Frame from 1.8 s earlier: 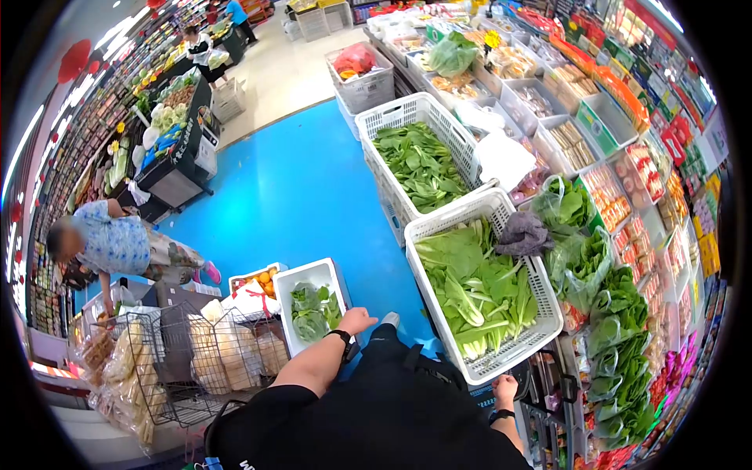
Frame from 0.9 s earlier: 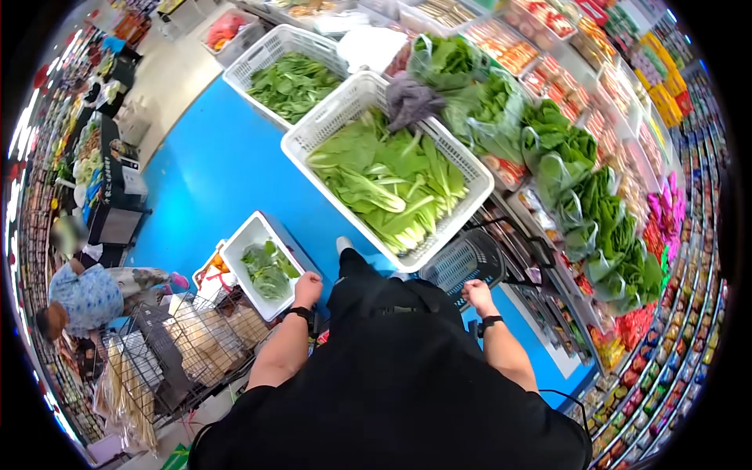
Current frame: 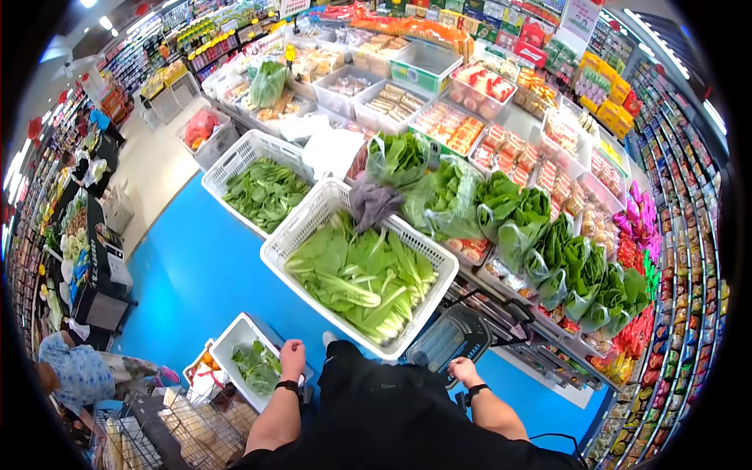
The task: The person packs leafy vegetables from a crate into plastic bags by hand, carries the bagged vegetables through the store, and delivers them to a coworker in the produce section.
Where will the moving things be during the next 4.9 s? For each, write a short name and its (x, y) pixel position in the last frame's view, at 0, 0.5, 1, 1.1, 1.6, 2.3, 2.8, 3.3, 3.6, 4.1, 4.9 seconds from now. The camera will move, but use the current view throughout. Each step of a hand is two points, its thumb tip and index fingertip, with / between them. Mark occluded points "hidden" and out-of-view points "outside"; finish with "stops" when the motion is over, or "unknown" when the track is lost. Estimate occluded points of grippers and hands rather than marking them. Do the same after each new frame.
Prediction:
empty clear plastic bag: hidden hidden hidden hidden hidden hidden hidden (308, 150) (299, 155) (279, 166) (277, 156)
left hand: (302, 342)/(301, 341) (303, 213)/(303, 214) (327, 167)/(324, 159) (330, 161)/(327, 153) (334, 160)/(330, 151) (317, 139)/(313, 144) (308, 147)/(306, 144) (296, 155)/(296, 158) (287, 160)/(287, 163) (275, 172)/(277, 173) (281, 161)/(281, 159)
right hand: (450, 363)/(449, 363) (441, 347)/(440, 345) (415, 344)/(418, 343) (408, 351)/(410, 351) (389, 363)/(392, 365) (397, 342)/(400, 343) (368, 258)/(372, 254) (320, 174)/(321, 169) (325, 166)/(326, 162) (330, 167)/(334, 161) (292, 156)/(294, 154)

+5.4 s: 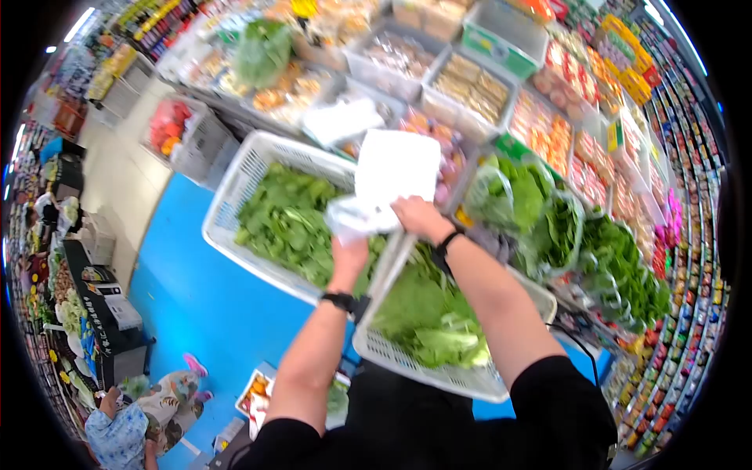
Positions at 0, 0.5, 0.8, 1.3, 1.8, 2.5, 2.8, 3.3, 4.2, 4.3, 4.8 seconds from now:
empty clear plastic bag: (356, 219) (324, 266) (347, 306) (454, 368) (490, 421) (511, 447) (513, 449) (526, 443) (508, 441) (505, 441) (484, 440)
left hand: (365, 226)/(363, 217) (332, 277)/(333, 267) (355, 303)/(354, 297) (439, 360)/(438, 364) (473, 427)/(466, 424) (511, 460)/(500, 456) (505, 450)/(502, 446) (526, 445)/(522, 441) (486, 444)/(478, 438) (475, 449)/(469, 444) (442, 453)/(436, 448)
right hand: (398, 210)/(397, 207) (385, 223)/(378, 218) (402, 332)/(404, 312) (473, 391)/(473, 370) (510, 435)/(511, 423) (506, 450)/(507, 447) (519, 450)/(521, 446) (530, 442)/(536, 437) (533, 432)/(539, 428) (538, 424)/(544, 421) (525, 422)/(528, 417)

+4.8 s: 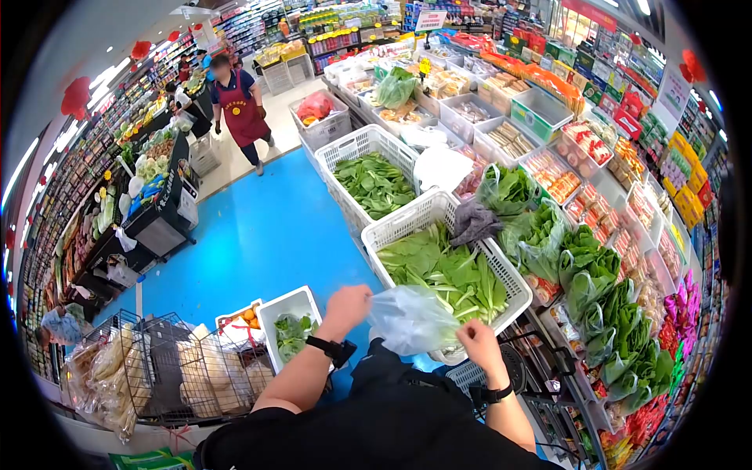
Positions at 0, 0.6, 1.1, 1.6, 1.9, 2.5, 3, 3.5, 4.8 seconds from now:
empty clear plastic bag: (411, 320) (381, 306) (394, 316) (414, 328) (422, 321) (426, 353) (481, 434) (494, 467) (612, 418)
left hand: (369, 300)/(368, 296) (370, 287)/(373, 284) (411, 310)/(409, 303) (419, 318)/(412, 312) (436, 322)/(426, 315) (393, 357)/(396, 349) (461, 407)/(458, 406) (479, 455)/(481, 453) (637, 384)/(641, 374)
right hand: (459, 332)/(464, 332) (537, 296)/(553, 291) (537, 306)/(551, 300) (583, 363)/(588, 363) (556, 354)/(555, 349) (466, 363)/(464, 357) (496, 464)/(500, 455) outside/(521, 465) (650, 396)/(652, 386)

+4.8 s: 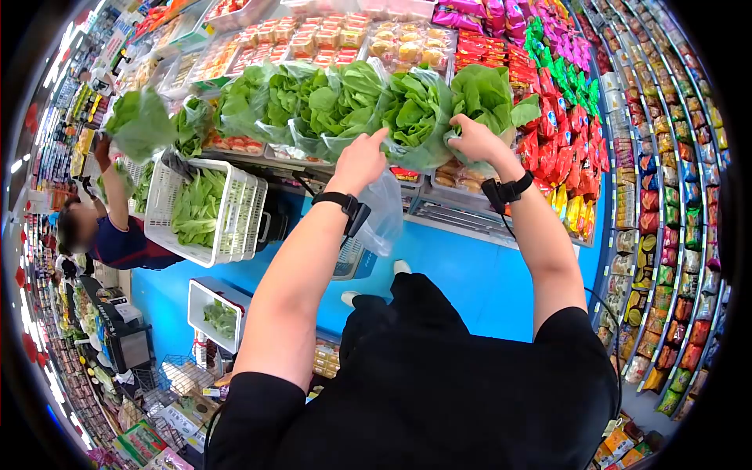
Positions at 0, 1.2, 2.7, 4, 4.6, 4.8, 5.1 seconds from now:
empty clear plastic bag: (380, 211) (317, 225) (239, 238) (204, 217) stops
bag of leafy greens: (485, 108) (448, 155) (364, 202) (461, 207) (501, 179) (497, 174) (487, 174)
bag of leafy greens: (341, 108) (341, 108) (341, 108) (341, 108) (341, 108) (341, 108) (362, 112)
left hand: (378, 146)/(381, 128) (401, 193)/(400, 184) (192, 227)/(190, 224) (282, 146)/(282, 128) (313, 141)/(313, 131) (321, 149)/(322, 141) (333, 134)/(329, 129)
right hand: (456, 138)/(455, 122) (461, 177)/(460, 167) (321, 210)/(330, 226) (475, 200)/(471, 211) (517, 175)/(522, 190) (516, 166)/(521, 182) (512, 167)/(516, 181)

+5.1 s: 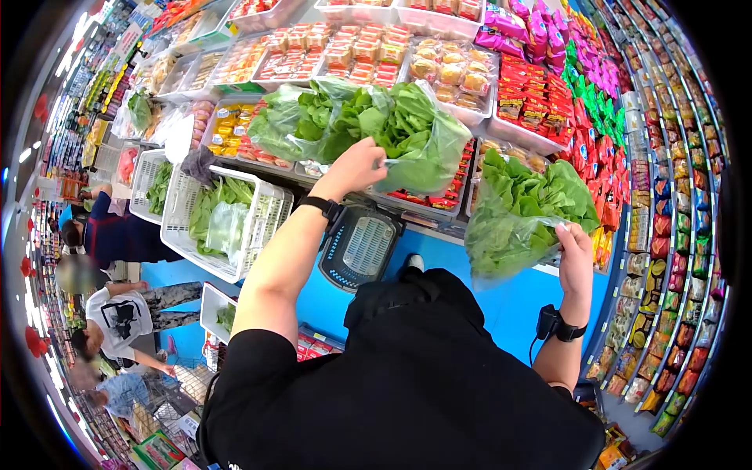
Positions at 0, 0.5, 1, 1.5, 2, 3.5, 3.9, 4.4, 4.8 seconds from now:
bag of leafy greens: (526, 214) (551, 219) (518, 206) (369, 228) (256, 293) (236, 346) (253, 341) (245, 338) (263, 331)
bag of leafy greens: (405, 137) (407, 139) (366, 177) (302, 259) (265, 314) (253, 346) (259, 353) (256, 378) (255, 375)
left hand: (383, 167)/(378, 162) (409, 102)/(397, 96) (322, 184)/(310, 184) (284, 285)/(278, 286) (273, 342)/(261, 332) (262, 366)/(267, 368) (277, 378)/(280, 380) (273, 377)/(278, 387) (269, 383)/(276, 389)
right hand: (560, 224)/(562, 238) (569, 227)/(574, 241) (539, 219)/(547, 224) (373, 256)/(389, 254) (279, 347)/(280, 340) (263, 397)/(255, 392) (264, 406)/(257, 399) (270, 395)/(264, 389) (253, 185)/(253, 180)

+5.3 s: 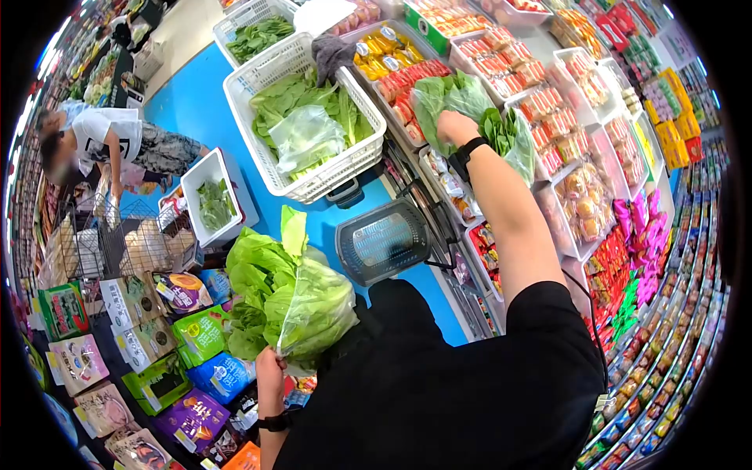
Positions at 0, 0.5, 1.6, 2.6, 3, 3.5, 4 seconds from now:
bag of leafy greens: (296, 286) (294, 302) (308, 280) (270, 266) (198, 214) (137, 161) (163, 107)
bag of leafy greens: (250, 329) (254, 345) (260, 317) (236, 315) (167, 263) (111, 201) (129, 123)
bag of leafy greens: (476, 123) (484, 120) (472, 131) (479, 129) (498, 114) (456, 75) (332, 25)
left hand: (272, 348)/(279, 355) (276, 362)/(285, 372) (282, 344)/(289, 353) (237, 308)/(245, 316) (182, 258)/(188, 268) (123, 189)/(127, 195) (121, 127)/(128, 125)
right hand: (445, 131)/(444, 124) (410, 83)/(415, 79) (458, 127)/(473, 105) (507, 114)/(523, 88) (538, 69)/(560, 45) outside outside

